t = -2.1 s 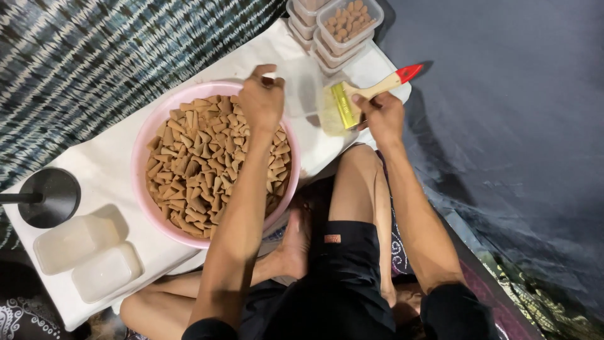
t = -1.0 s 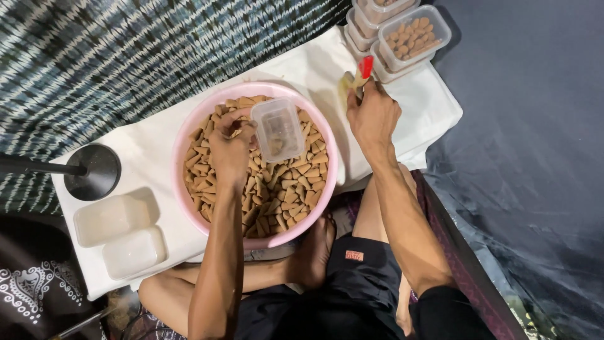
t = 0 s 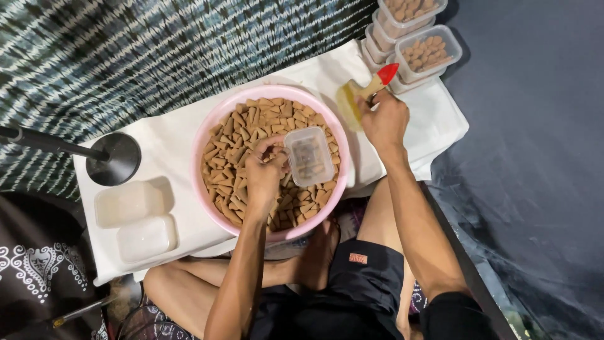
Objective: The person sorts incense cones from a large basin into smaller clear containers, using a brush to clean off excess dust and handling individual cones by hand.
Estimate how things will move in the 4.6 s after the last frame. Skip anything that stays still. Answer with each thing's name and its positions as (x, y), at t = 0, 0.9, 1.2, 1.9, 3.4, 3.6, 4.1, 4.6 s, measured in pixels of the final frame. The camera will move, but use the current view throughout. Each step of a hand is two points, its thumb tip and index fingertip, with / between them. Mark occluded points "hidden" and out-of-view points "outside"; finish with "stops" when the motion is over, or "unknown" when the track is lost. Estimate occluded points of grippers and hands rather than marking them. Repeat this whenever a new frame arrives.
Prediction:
wide paintbrush with red-tipped wooden handle: (366, 92) (320, 55) (341, 44) (325, 60) (362, 78) (378, 89) (405, 108) (437, 114)
empty clear plastic container: (310, 156) (306, 172) (295, 172) (300, 176) (312, 158) (327, 146) (360, 103) (373, 119)
left hand: (283, 151)/(284, 137) (282, 175)/(278, 155) (272, 172)/(269, 157) (278, 176)/(274, 160) (287, 154)/(285, 140) (303, 140)/(302, 126) (338, 96)/(338, 84) (359, 110)/(361, 98)
right hand: (361, 101)/(373, 106) (320, 66)/(325, 61) (343, 57)/(348, 50) (326, 68)/(334, 65) (359, 85)/(370, 87) (376, 99)/(386, 102) (401, 118)/(412, 121) (433, 119)/(448, 124)

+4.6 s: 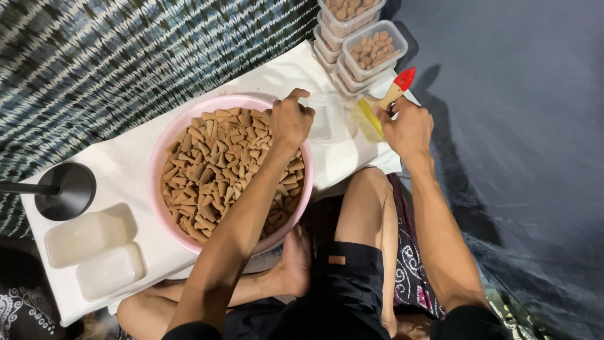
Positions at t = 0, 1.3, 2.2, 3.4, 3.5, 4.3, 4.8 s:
wide paintbrush with red-tipped wooden handle: (381, 107) (281, 171) (285, 176) stops
empty clear plastic container: (323, 118) (314, 133) stops
left hand: (306, 111)/(307, 99) (189, 232)/(188, 226) (209, 198)/(203, 190) (194, 213)/(195, 202) (198, 213)/(196, 203) (232, 216)/(223, 207) (195, 215)/(192, 210)
right hand: (377, 112)/(393, 116) (279, 172)/(288, 161) (285, 175)/(291, 163) (279, 176)/(286, 166) (279, 177)/(285, 166) (272, 181)/(280, 167) (274, 180)/(281, 167)

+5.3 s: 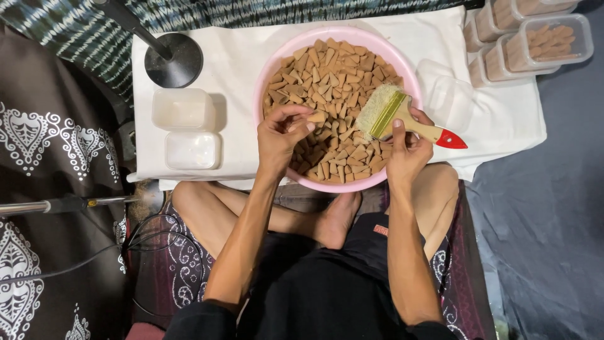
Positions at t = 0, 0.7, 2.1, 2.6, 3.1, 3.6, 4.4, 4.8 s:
wide paintbrush with red-tipped wooden handle: (406, 120) (407, 120) (387, 151) (388, 143) (379, 132) (365, 100) (383, 61) (411, 73)
brown incense cone: (316, 117) (319, 117) (332, 127) (329, 125) hidden hidden hidden hidden
left hand: (316, 125)/(307, 109) (313, 118)/(312, 110) (330, 128)/(330, 119) (328, 125)/(329, 117) (320, 118)/(320, 108) (311, 87)/(311, 77) (313, 68)/(315, 54) (340, 71)/(333, 59)
right hand: (398, 120)/(413, 111) (398, 121)/(413, 110) (359, 148)/(381, 116) (361, 138)/(378, 104) (355, 123)/(372, 92) (339, 102)/(352, 85) (354, 76)/(358, 41) (376, 79)/(378, 67)

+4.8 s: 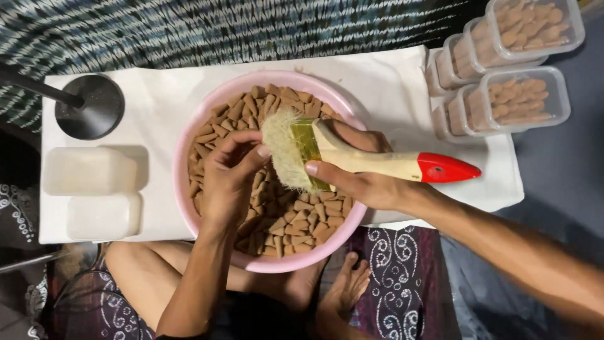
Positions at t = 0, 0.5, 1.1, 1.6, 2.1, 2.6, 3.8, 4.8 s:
wide paintbrush with red-tipped wooden handle: (349, 159) (363, 153) (423, 181) (455, 185) (475, 172) (448, 169) (446, 164) (442, 168)
brown incense cone: hidden hidden hidden (361, 157) (379, 180) (355, 169) (348, 164) (351, 156)
left hand: (271, 150)/(265, 135) (282, 152)/(276, 139) (325, 163)/(323, 144) (367, 162)/(362, 145) (377, 186)/(377, 169) (357, 177)/(356, 163) (345, 173)/(341, 159) (346, 160)/(346, 148)
right hand: (309, 165)/(312, 150) (324, 168)/(318, 155) (371, 195)/(373, 158) (401, 192)/(409, 158) (425, 184)/(443, 144) (400, 180)/(409, 142) (392, 175)/(406, 135) (391, 182)/(401, 152)

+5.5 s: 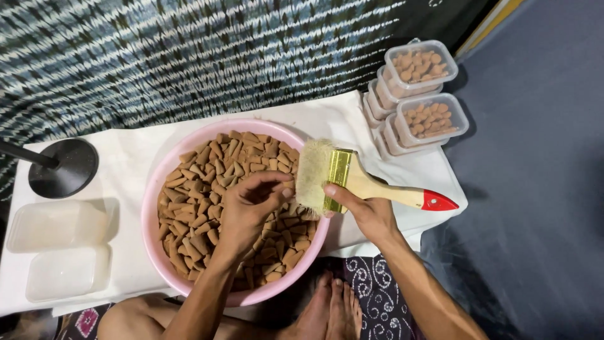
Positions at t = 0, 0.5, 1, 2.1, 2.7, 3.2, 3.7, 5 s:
wide paintbrush with red-tipped wooden handle: (364, 184) (367, 187) (361, 194) (373, 185) (375, 186) (376, 185) (371, 192) (382, 189)
left hand: (292, 190)/(292, 176) (290, 190)/(287, 177) (289, 187)/(287, 174) (283, 192)/(281, 182) (286, 196)/(281, 187) (286, 199)/(280, 191) (288, 196)/(287, 178) (291, 200)/(289, 179)
right hand: (329, 199)/(332, 180) (331, 202)/(337, 178) (322, 208)/(329, 189) (342, 197)/(353, 165) (332, 193)/(346, 165) (331, 193)/(341, 168) (320, 195)/(340, 179) (334, 204)/(343, 191)

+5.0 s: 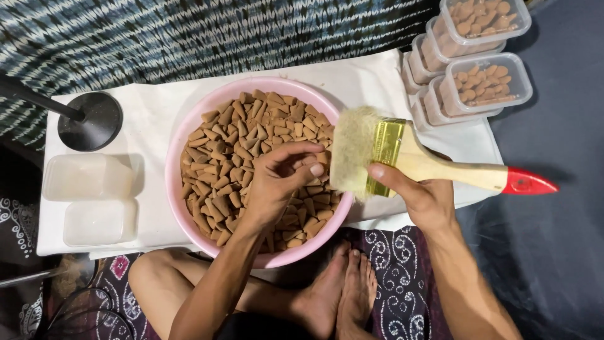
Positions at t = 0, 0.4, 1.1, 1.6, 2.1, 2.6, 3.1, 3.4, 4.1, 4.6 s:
wide paintbrush with red-tipped wooden handle: (423, 162) (419, 168) (423, 162) (394, 176) (398, 177) (426, 182) (430, 171) (416, 174) (414, 177) (410, 176)
left hand: (321, 169)/(320, 146) (317, 166)/(317, 145) (316, 165)/(317, 145) (315, 164)/(315, 145) (316, 166)/(319, 146) (312, 163)/(306, 151) (309, 161)/(303, 156) (310, 163)/(302, 159) (305, 158)/(314, 145) (303, 157)/(299, 159)
right hand: (367, 176)/(377, 162) (369, 165)/(380, 146) (368, 157)/(375, 156) (344, 185)/(354, 171) (349, 182)/(360, 166) (381, 175)/(384, 158) (372, 169)/(384, 141) (356, 170)/(367, 155) (362, 177)/(368, 169) (360, 168)/(375, 155)

